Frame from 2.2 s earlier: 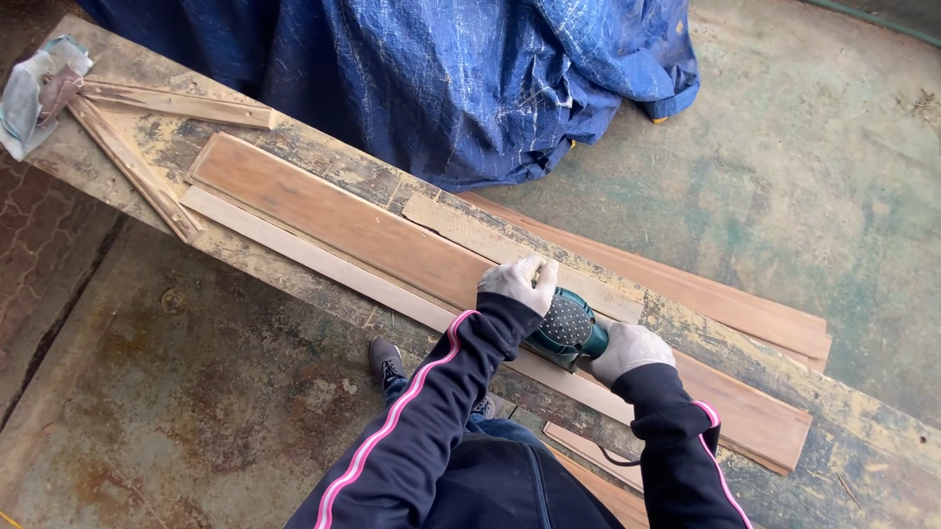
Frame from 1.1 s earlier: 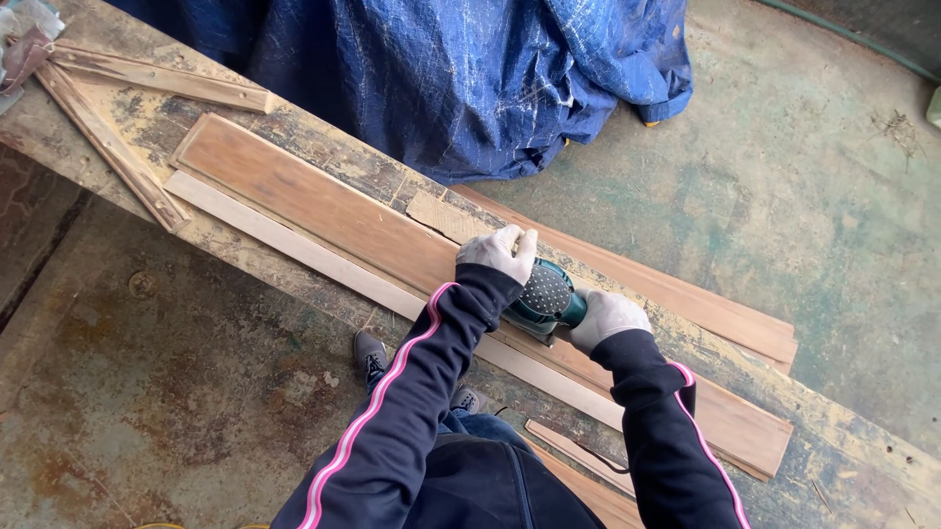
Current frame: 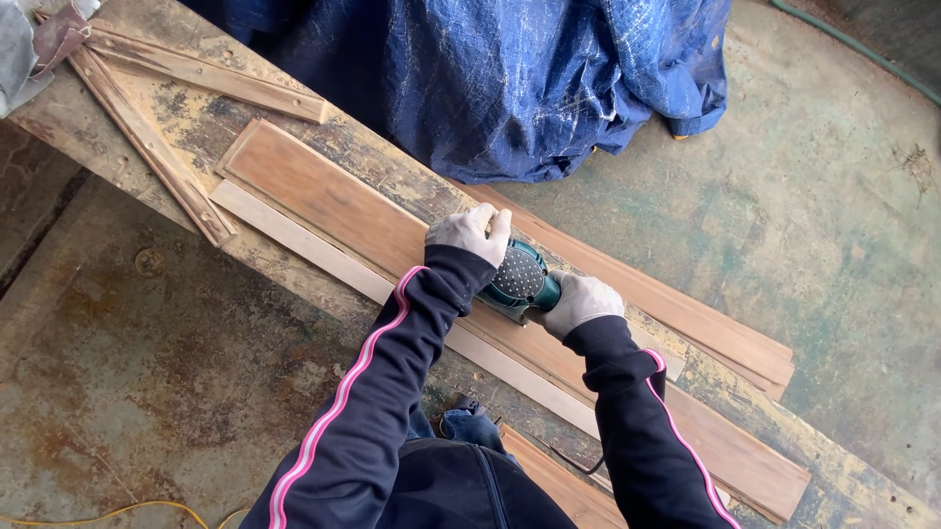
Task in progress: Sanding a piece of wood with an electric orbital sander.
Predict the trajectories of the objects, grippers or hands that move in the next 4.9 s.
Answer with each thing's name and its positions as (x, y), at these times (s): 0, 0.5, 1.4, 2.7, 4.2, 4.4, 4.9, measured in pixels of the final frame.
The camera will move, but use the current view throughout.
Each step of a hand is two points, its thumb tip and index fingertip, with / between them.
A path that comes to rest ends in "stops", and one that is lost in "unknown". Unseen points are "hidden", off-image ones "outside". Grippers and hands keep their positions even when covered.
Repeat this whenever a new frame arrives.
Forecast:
teal electric orbital sander: (513, 276) (477, 252) (403, 199) (443, 222) (672, 399) (655, 397) (582, 361)
left hand: (505, 209)/(493, 226) (467, 184)/(455, 205) (386, 129)/(380, 153) (427, 153)/(418, 175) (678, 342)/(652, 342) (659, 341)/(634, 334) (582, 300)/(561, 303)
right hand: (526, 316)/(546, 286) (491, 290)/(509, 256) (416, 241)/(440, 209) (453, 263)/(478, 236) (667, 436)/(687, 417) (648, 430)/(665, 404) (580, 394)/(603, 370)

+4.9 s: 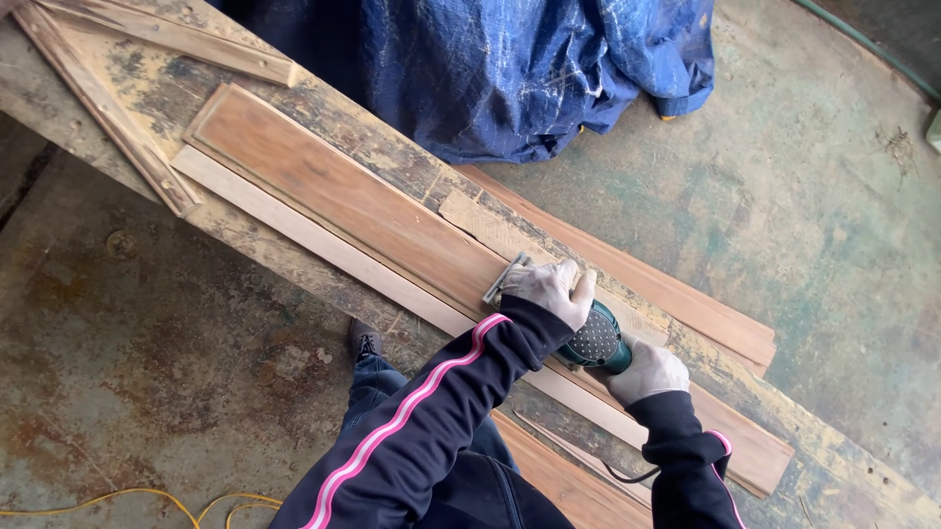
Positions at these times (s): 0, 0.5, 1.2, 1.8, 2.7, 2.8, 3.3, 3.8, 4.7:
teal electric orbital sander: (587, 335) (515, 285) (425, 224) (338, 172) (515, 275) (541, 292) (627, 353) (666, 390) (523, 311)
left hand: (589, 273)/(567, 277) (515, 219)/(499, 232) (412, 152)/(402, 170) (320, 99)/(322, 116) (514, 213)/(503, 222) (540, 230)/(528, 239) (641, 295)/(619, 305) (679, 336)/(653, 337) (523, 254)/(506, 265)
right hand: (584, 368)/(605, 344) (516, 316)/(542, 300) (432, 262)/(460, 244) (382, 219)/(385, 196) (533, 313)/(544, 296) (559, 326)/(566, 302) (628, 385)/(642, 351) (655, 418)/(676, 400) (527, 345)/(551, 328)

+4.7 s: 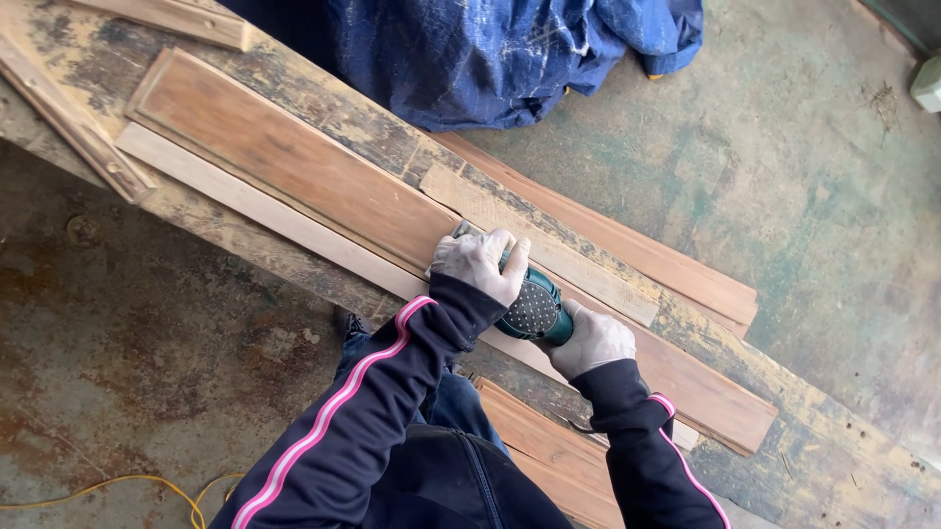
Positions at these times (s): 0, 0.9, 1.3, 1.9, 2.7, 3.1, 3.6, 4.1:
teal electric orbital sander: (526, 304) (361, 213) (311, 178) (436, 244) (633, 346) (623, 333) (540, 276) (440, 213)
left hand: (526, 246)/(507, 257) (340, 133)/(341, 149) (283, 109)/(298, 129) (422, 174)/(420, 179) (636, 286)/(613, 293) (622, 271)/(597, 278) (533, 211)/(514, 223) (422, 136)/(408, 163)
right hand: (531, 338)/(555, 320) (392, 250)/(411, 220) (360, 226)/(365, 213) (480, 285)/(479, 263) (631, 381)/(654, 356) (620, 368)/(643, 347) (544, 315)/(568, 292) (451, 252)/(477, 224)

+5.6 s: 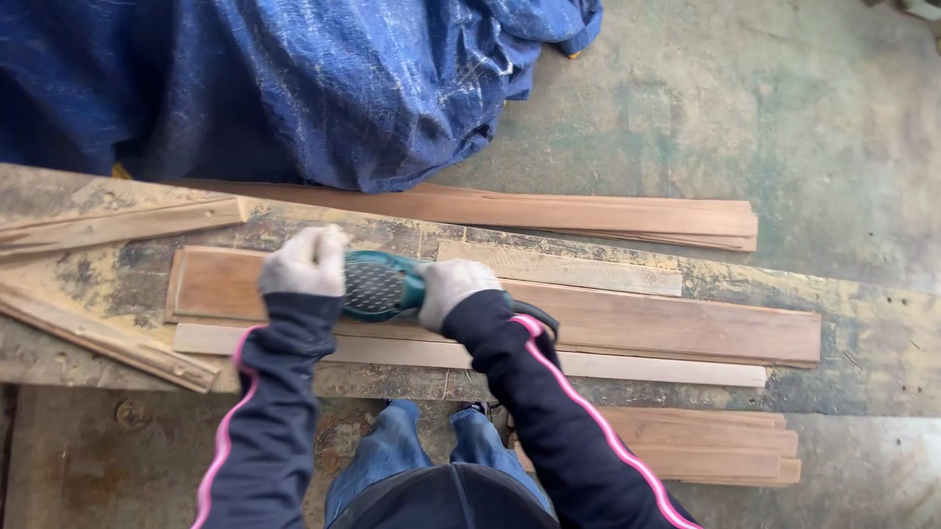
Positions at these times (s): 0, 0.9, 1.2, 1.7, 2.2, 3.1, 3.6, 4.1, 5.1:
teal electric orbital sander: (373, 285) (638, 316) (650, 322) (564, 314) (465, 313) (260, 301) (276, 296) (441, 304) (610, 329)
left hand: (331, 228)/(337, 234) (625, 262)/(602, 265) (640, 271)/(615, 271) (546, 263)/(532, 276) (433, 259)/(429, 276) (204, 240)/(217, 268) (216, 235)/(230, 256) (408, 247)/(402, 267) (598, 279)/(575, 283)
right hand: (428, 306)/(423, 287) (644, 346)/(659, 321) (658, 352)/(670, 326) (578, 344)/(586, 316) (482, 343)/(499, 313) (296, 330)/(313, 289) (311, 328)/(326, 288) (458, 337)/(476, 304) (615, 359)/(630, 332)

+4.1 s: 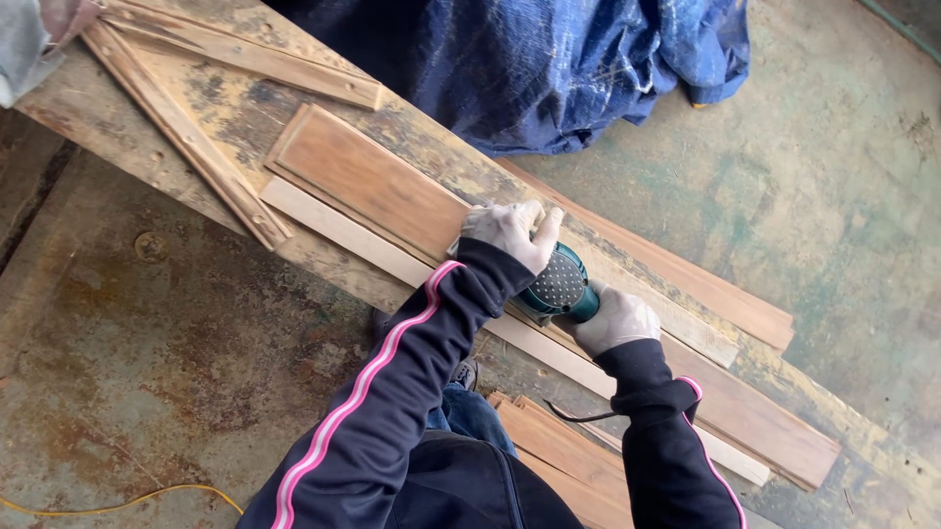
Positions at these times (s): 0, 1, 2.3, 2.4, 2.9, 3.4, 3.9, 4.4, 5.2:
teal electric orbital sander: (551, 281) (682, 379) (415, 226) (392, 214) (450, 227) (641, 310) (700, 351) (620, 293) (505, 250)
left hand: (558, 213)/(535, 229) (703, 327)/(673, 321) (402, 151)/(396, 167) (375, 135)/(375, 145) (426, 158)/(432, 171) (655, 250)/(633, 262) (724, 298)/(695, 305) (631, 235)/(611, 247) (475, 194)/(482, 207)
right hand: (550, 318)/(574, 296) (669, 408)/(691, 391) (427, 262)/(450, 236) (419, 253)/(432, 230) (491, 270)/(488, 253) (648, 342)/(656, 325) (691, 382)/(708, 359) (624, 328)/(637, 303) (554, 285)/(551, 280)

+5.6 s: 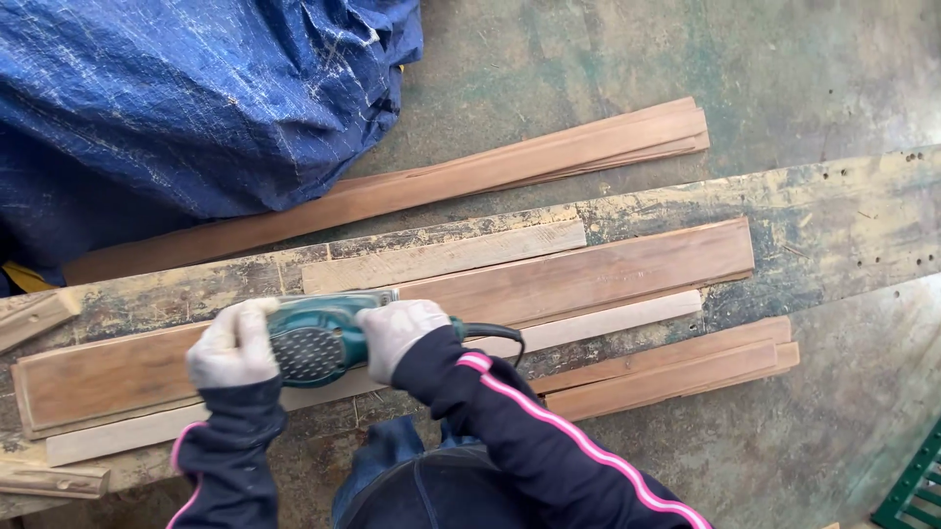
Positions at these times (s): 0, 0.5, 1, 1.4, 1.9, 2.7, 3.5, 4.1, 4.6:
teal electric orbital sander: (313, 341) (509, 309) (517, 315) (399, 341) (146, 383) (24, 399) (50, 379) (10, 407) (205, 392)
left hand: (249, 306)/(266, 301) (469, 264)/(460, 280) (472, 284)/(459, 291) (334, 310)/(337, 323) (54, 364)/(75, 374) outside outside outside (85, 372)/(117, 368)
right hand: (379, 349)/(373, 337) (534, 330)/(538, 295) (546, 333)/(547, 292) (436, 358)/(449, 321) (196, 397)/(201, 350) (82, 412)/(89, 364) (92, 402)/(117, 355) (63, 427)/(84, 379) (262, 405)/(283, 354)

